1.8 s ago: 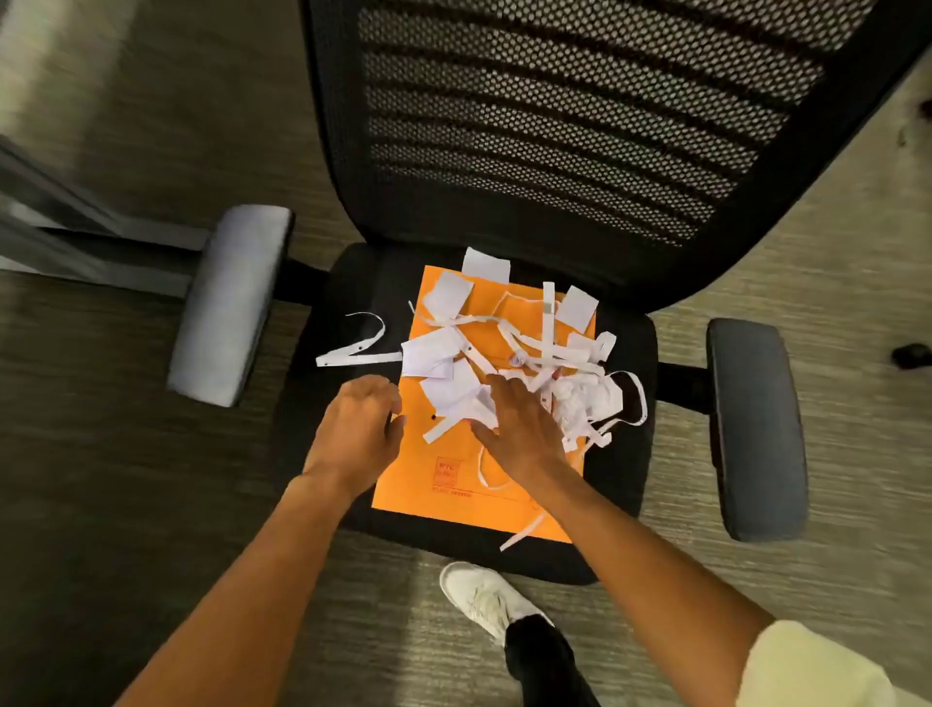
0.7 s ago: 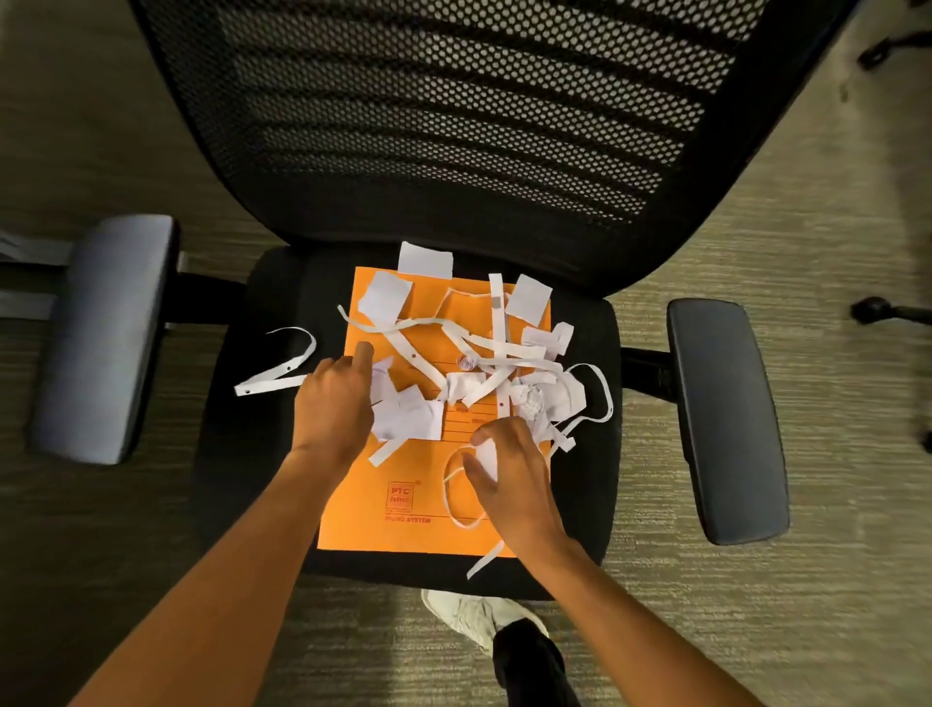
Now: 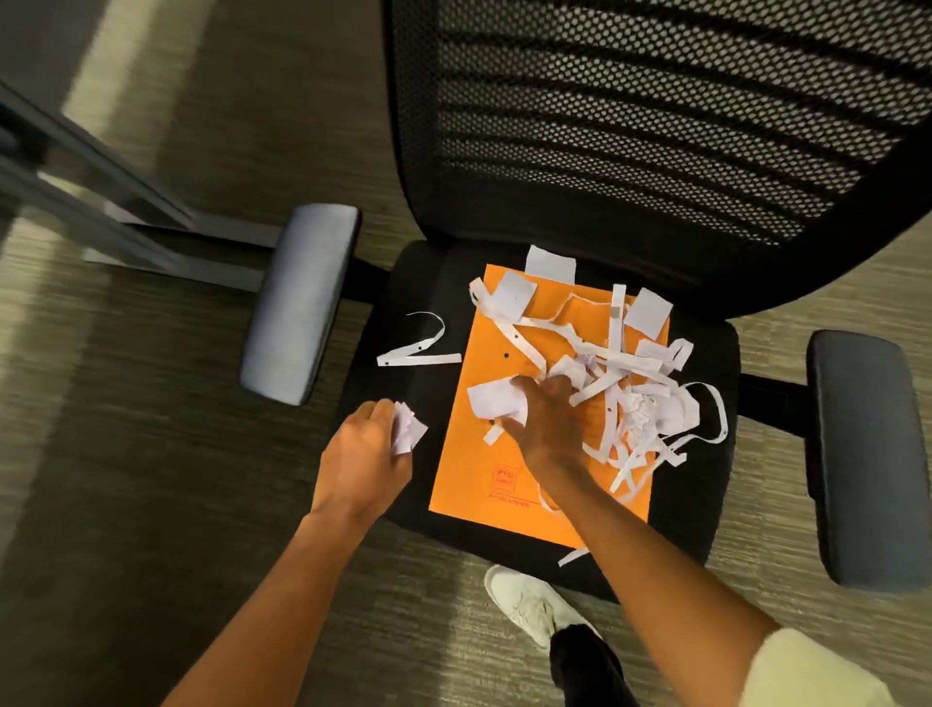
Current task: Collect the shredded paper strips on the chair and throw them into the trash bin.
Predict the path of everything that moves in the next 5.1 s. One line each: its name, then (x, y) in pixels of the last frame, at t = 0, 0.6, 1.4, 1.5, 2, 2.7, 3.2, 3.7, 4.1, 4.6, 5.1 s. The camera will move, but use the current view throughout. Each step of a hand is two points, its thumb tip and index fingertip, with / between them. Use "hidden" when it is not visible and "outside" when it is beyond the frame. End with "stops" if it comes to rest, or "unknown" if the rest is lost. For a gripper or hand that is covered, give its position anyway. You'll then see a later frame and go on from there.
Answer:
small stack of white paper scraps: (408, 429) (387, 500) outside outside outside outside hidden hidden hidden hidden hidden
bunch of white paper squares: (498, 399) (497, 416) outside outside outside outside hidden hidden hidden hidden hidden
tangled wad of shredded paper strips: (648, 408) (648, 408) (648, 408) (648, 408) (648, 408) (648, 408) (648, 408) (648, 408) (648, 408) (645, 399) (605, 414)
left hand: (402, 439)/(394, 431) (384, 505)/(369, 512) outside outside outside outside outside outside (411, 576)/(408, 589) (509, 496)/(499, 502) (536, 441)/(526, 434)
right hand: (501, 410)/(518, 374) (502, 434)/(502, 428) outside outside outside outside outside (332, 664)/(351, 632) (559, 513)/(590, 471) (609, 444)/(652, 385) (594, 447)/(603, 406)

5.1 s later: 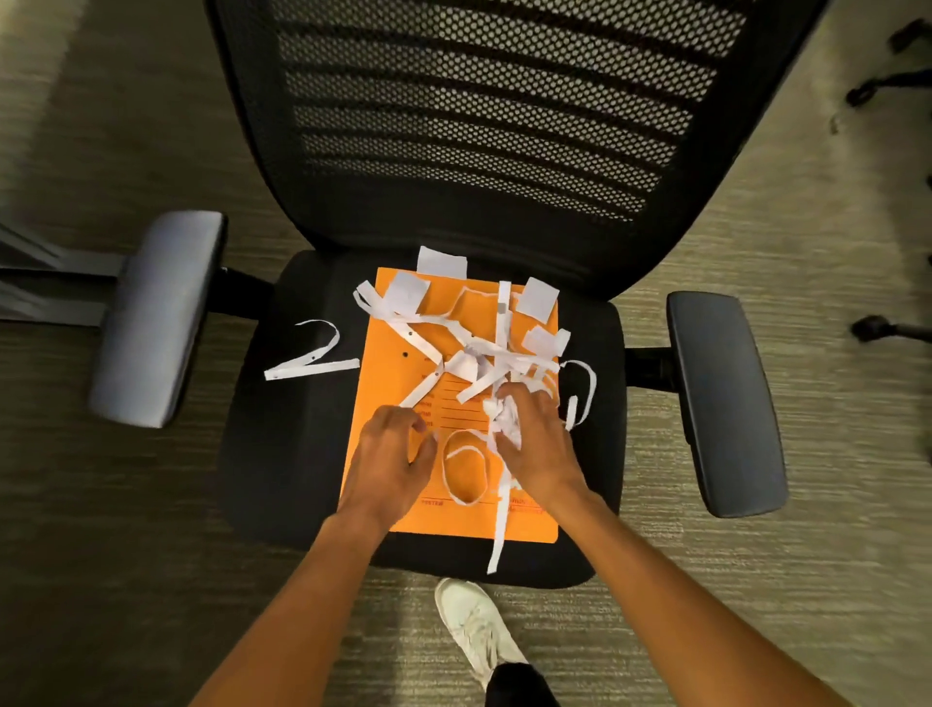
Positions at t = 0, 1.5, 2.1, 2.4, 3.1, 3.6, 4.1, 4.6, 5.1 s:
tangled wad of shredded paper strips: (511, 402) (483, 391) (465, 399) (439, 401) (238, 560) outside outside outside outside
small clump of paper strips: (430, 382) (382, 422) (358, 452) (333, 459) outside outside outside outside hidden
left hand: (435, 432)/(426, 427) (369, 441)/(379, 429) (354, 470)/(352, 457) (329, 473)/(334, 473) outside outside outside outside outside
right hand: (496, 432)/(499, 390) (464, 422)/(493, 362) (436, 438)/(449, 384) (381, 460)/(398, 399) outside outside outside outside outside

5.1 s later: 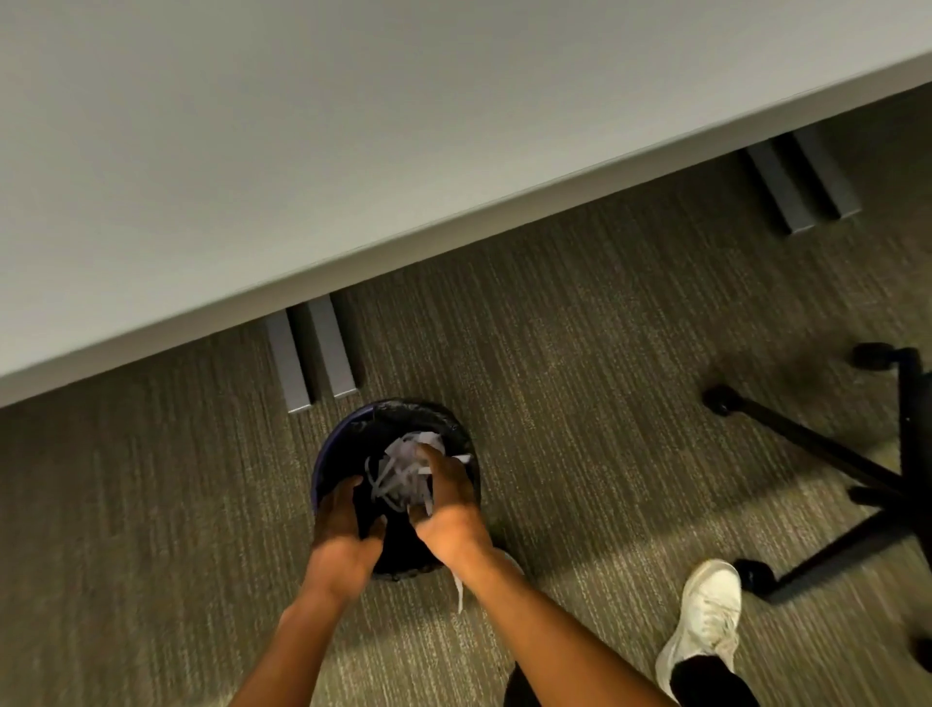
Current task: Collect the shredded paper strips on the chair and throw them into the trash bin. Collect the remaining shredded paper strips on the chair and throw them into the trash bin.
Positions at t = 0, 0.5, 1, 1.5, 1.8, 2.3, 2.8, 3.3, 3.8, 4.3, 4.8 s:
left hand: (379, 527)/(357, 482) (535, 475)/(516, 428) (828, 439)/(804, 396) outside outside outside outside outside outside outside outside
right hand: (408, 506)/(416, 446) (574, 465)/(596, 408) (877, 447)/(913, 404) outside outside outside outside outside outside outside outside

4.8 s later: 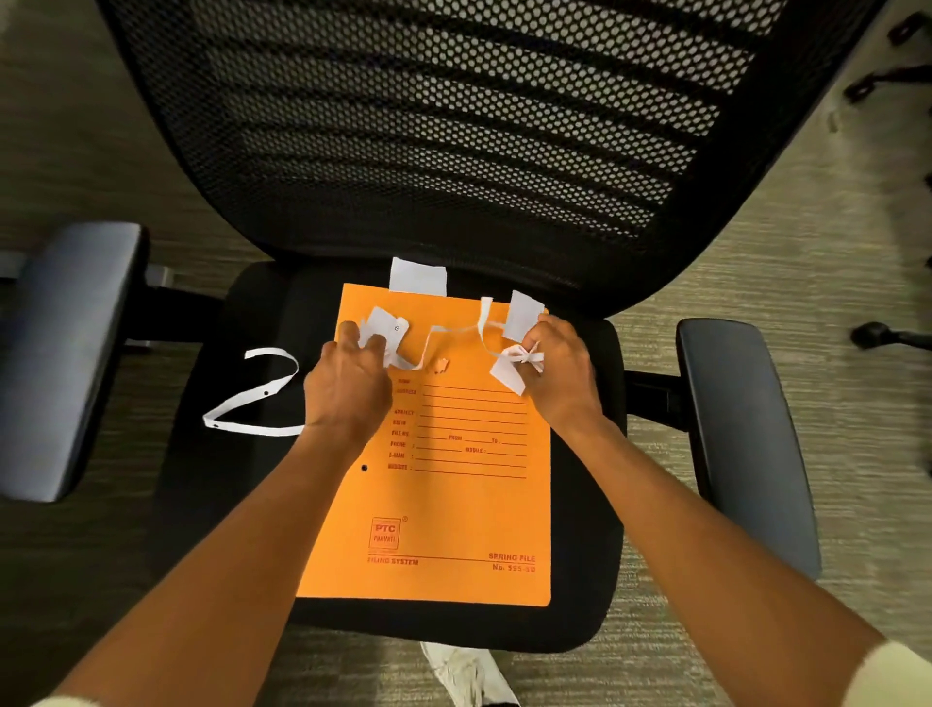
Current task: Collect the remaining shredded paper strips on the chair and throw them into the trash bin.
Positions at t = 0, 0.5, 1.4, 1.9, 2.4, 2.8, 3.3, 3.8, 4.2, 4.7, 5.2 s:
white paper square with folded strips: (384, 334) (365, 365) (233, 520) outside outside outside outside outside hidden hidden hidden
bunch of curled strips and paper scraps: (514, 360) (507, 340) (364, 495) outside outside outside outside outside hidden hidden hidden
left hand: (380, 364)/(374, 342) (353, 387)/(354, 389) (231, 570)/(176, 510) outside outside outside outside outside outside outside outside
right hand: (521, 367)/(524, 351) (514, 346)/(527, 339) (364, 495)/(378, 505) outside outside outside outside outside outside outside (231, 684)/(252, 625)

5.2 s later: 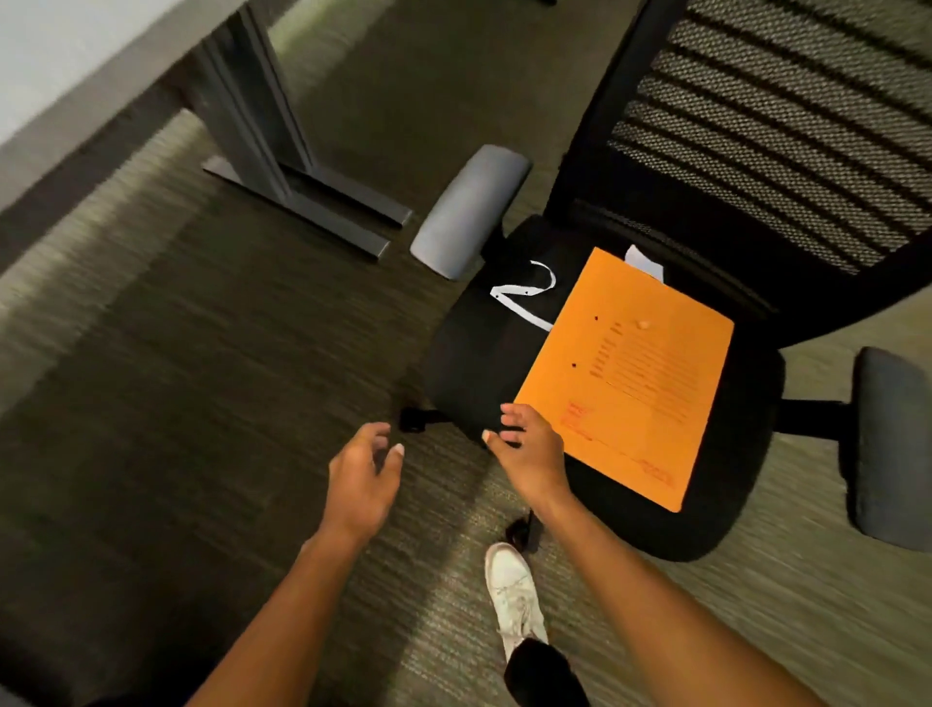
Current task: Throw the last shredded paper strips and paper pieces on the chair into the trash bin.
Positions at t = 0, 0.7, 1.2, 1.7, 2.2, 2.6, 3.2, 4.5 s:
long bent white paper strip: (523, 293) (523, 293) (523, 293) (530, 311) (530, 290) (534, 288) (506, 293) (420, 345)
white paper square: (644, 264) (644, 264) (644, 264) (644, 264) (644, 264) (644, 264) (639, 269) (479, 350)
left hand: (399, 448)/(390, 424) (522, 353)/(517, 326) (525, 331)/(532, 286) (516, 322)/(521, 321) (522, 311)/(524, 304) (530, 308)/(532, 309) (501, 315)/(502, 314) (421, 387)/(424, 391)
right hand: (485, 435)/(500, 412) (655, 341)/(669, 326) (639, 329)/(651, 314) (628, 322)/(638, 312) (631, 309)/(628, 306) (674, 281)/(666, 273) (639, 269)/(666, 280) (494, 351)/(505, 341)

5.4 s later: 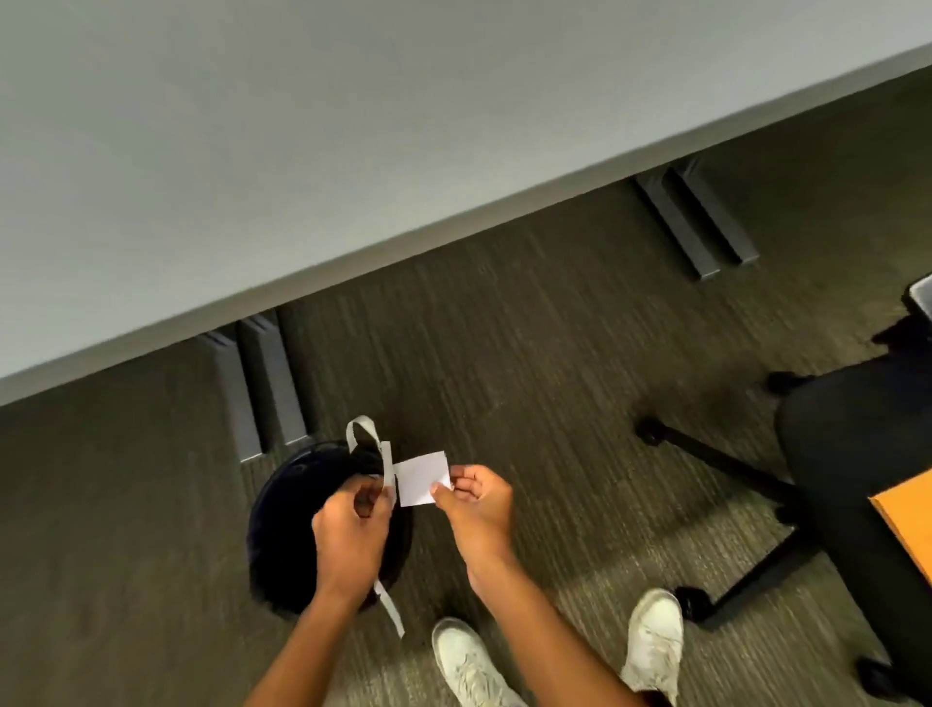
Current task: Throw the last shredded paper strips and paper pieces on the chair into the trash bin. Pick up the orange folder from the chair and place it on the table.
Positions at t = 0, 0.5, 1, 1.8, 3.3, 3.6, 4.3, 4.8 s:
orange folder: (909, 518) (909, 518) (909, 518) (909, 518) outside outside outside outside
long bent white paper strip: (377, 450) (287, 510) hidden hidden hidden hidden hidden hidden
white paper square: (422, 478) (351, 524) (372, 504) (372, 504) hidden hidden hidden hidden
left hand: (390, 487)/(392, 490) (285, 553)/(288, 551) (299, 525)/(284, 500) (646, 409)/(642, 416) outside/(910, 471) outside/(918, 512) outside outside
right hand: (431, 489)/(443, 475) (327, 530)/(332, 519) (398, 510)/(385, 499) (736, 418)/(726, 424) outside outside outside outside

